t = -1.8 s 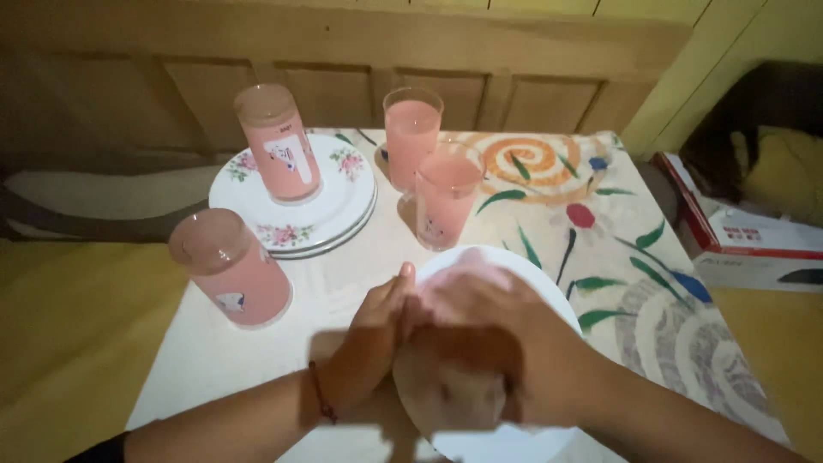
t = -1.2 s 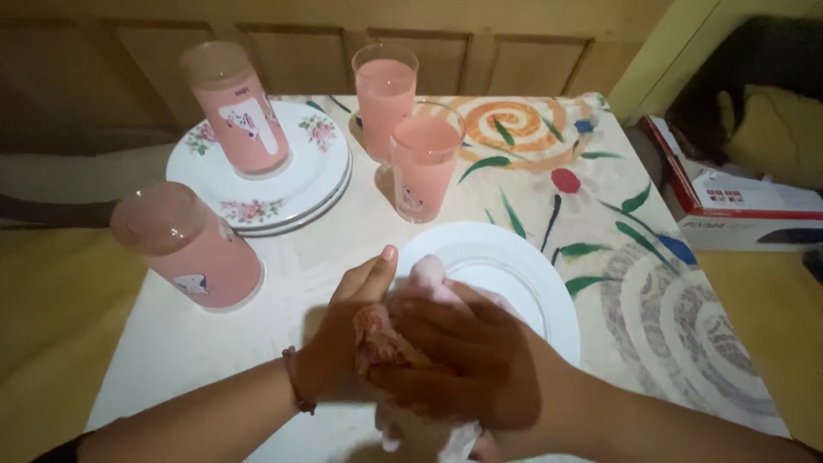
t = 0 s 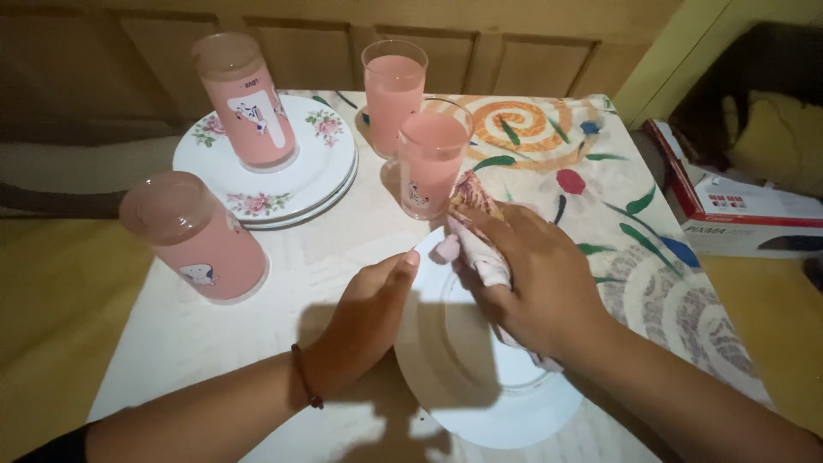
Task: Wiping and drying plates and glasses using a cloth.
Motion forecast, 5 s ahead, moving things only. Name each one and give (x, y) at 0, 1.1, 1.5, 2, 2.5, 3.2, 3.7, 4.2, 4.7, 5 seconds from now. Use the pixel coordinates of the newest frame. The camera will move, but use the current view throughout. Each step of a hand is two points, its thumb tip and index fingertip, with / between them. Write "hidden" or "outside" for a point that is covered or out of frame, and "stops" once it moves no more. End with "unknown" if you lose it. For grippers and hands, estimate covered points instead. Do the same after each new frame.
white floral plate: (491, 334) (492, 319) (488, 307) (470, 270) (481, 268) (498, 295) (476, 206) (429, 62) outside (327, 37)
pink patterned cloth: (481, 244) (442, 266) (499, 231) (517, 248) (551, 226) (598, 216) (551, 298) (395, 337) stops
pink cartoon glass: (247, 103) (247, 103) (247, 103) (247, 103) (247, 103) (247, 103) (247, 103) (238, 95) (232, 89) (191, 72)
left hand: (412, 258)/(435, 267) (398, 263)/(424, 273) (395, 260)/(416, 271) (372, 252)/(388, 274) (391, 275)/(397, 291) (426, 337)/(447, 293) (307, 288)/(304, 245) (160, 30)/outside (241, 100)/(210, 11) (203, 93)/(182, 21)
right hand: (476, 290)/(454, 219) (457, 354)/(414, 293) (495, 268)/(488, 205) (479, 315)/(483, 257) (510, 294)/(519, 231) (573, 217)/(567, 177) (553, 213)/(525, 199) outside outside outside

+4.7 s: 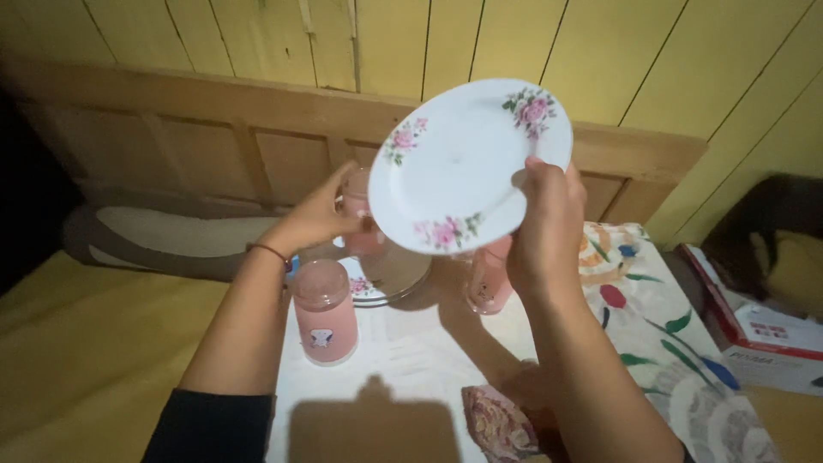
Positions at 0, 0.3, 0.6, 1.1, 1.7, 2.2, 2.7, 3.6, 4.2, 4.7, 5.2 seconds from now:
white floral plate: (469, 165) (448, 198) (402, 230) (380, 237) (373, 246) stops
pink patterned cloth: (502, 424) (502, 424) (502, 424) (502, 424) (502, 424) (502, 424) (502, 424) (579, 448) (544, 411) (557, 386) (606, 368)
pink cartoon glass: (360, 212) (334, 198) (284, 157) (329, 174) (351, 194) (361, 205) (372, 207) stops
pink cartoon glass: (490, 277) (490, 277) (490, 277) (490, 277) (490, 277) (490, 277) (490, 277) (519, 285) (555, 346) (553, 336) (540, 368)
left hand: (367, 222)/(357, 162) (340, 214)/(336, 166) (296, 163)/(270, 128) (343, 184)/(323, 136) (367, 203)/(353, 162) (372, 223)/(364, 170) (365, 142)/(314, 76) (536, 298)/(513, 253) (528, 314)/(557, 334) (528, 312)/(568, 335) (530, 308)/(553, 336)
right hand: (539, 163)/(519, 159) (490, 185)/(483, 175) (445, 209)/(446, 174) (425, 227)/(431, 205) (417, 253)/(414, 255) (401, 255)/(427, 275) (434, 379)/(417, 315) outside/(524, 421) outside/(531, 451) (558, 462)/(552, 433) (568, 433)/(574, 369)

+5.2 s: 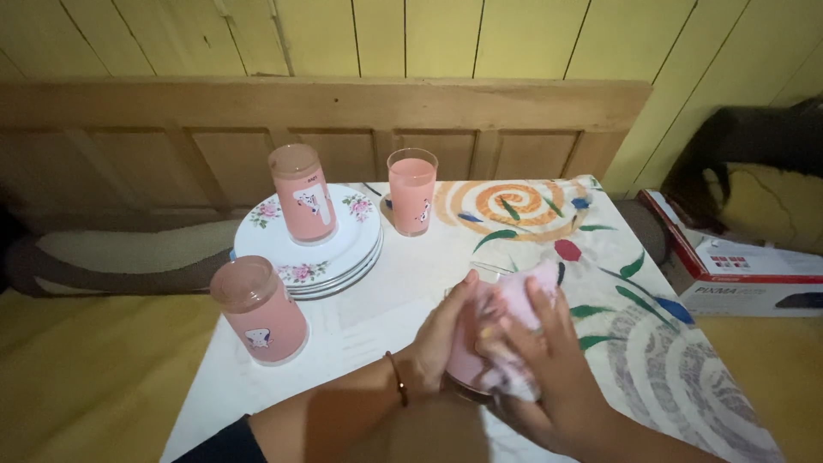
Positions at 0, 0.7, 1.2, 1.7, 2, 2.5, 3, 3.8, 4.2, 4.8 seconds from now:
pink patterned cloth: (517, 322) (520, 316) (520, 313) (481, 339) (503, 288) (514, 280) (532, 277) (520, 275) (492, 278) (453, 302)
pink cartoon glass: (477, 332) (483, 316) (492, 332) (483, 291) (484, 333) (490, 331) (476, 326) (484, 333) (467, 331) (428, 254)
left hand: (465, 275)/(493, 299) (469, 277)/(495, 278) (473, 284)/(503, 282) (450, 257)/(511, 281) (459, 277)/(488, 272) (464, 276)/(504, 297) (466, 273)/(518, 301) (500, 291)/(524, 293) (469, 270)/(478, 276) (417, 242)/(447, 242)
right hand: (503, 390)/(499, 327) (524, 360)/(526, 303) (517, 365)/(509, 306) (489, 421)/(453, 371) (483, 294)/(478, 230) (490, 262)/(489, 256) (494, 269)/(496, 251) (498, 257)/(498, 251) (490, 264)/(486, 228) (445, 336)/(443, 260)

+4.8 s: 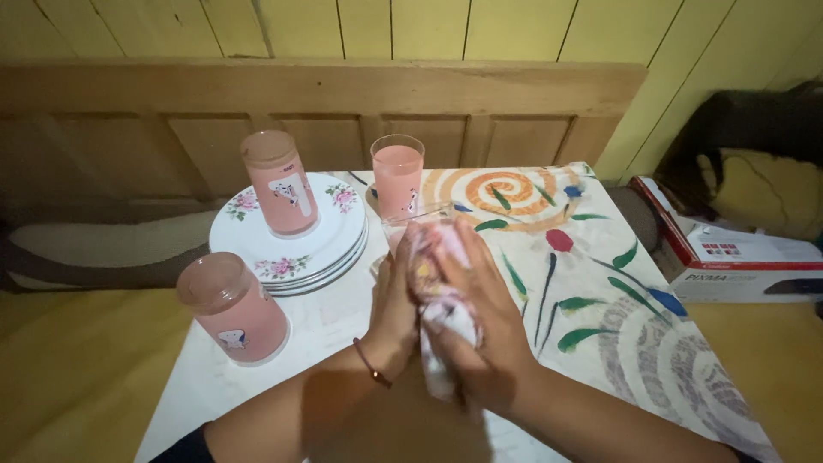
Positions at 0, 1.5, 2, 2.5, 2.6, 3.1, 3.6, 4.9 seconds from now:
pink patterned cloth: (444, 296) (510, 367) (498, 343) (655, 184) (671, 176) (628, 195) (632, 205) (413, 313)
pink cartoon glass: (418, 244) (487, 291) (491, 262) (608, 183) (606, 178) (569, 177) (560, 184) (560, 184)
pink cartoon glass: (397, 176) (397, 176) (397, 176) (397, 176) (397, 176) (397, 176) (397, 176) (434, 267)
left hand: (406, 233)/(438, 232) (502, 340)/(489, 246) (523, 306)/(488, 222) (614, 187)/(616, 151) (623, 205)/(617, 150) (597, 210)/(566, 159) (483, 150)/(412, 95) (391, 254)/(448, 273)
right hand: (435, 332)/(433, 252) (526, 304)/(507, 294) (533, 237)/(516, 225) (640, 163)/(640, 142) (650, 158)/(682, 132) (622, 178)/(620, 173) (646, 180)/(646, 168) (424, 349)/(393, 331)

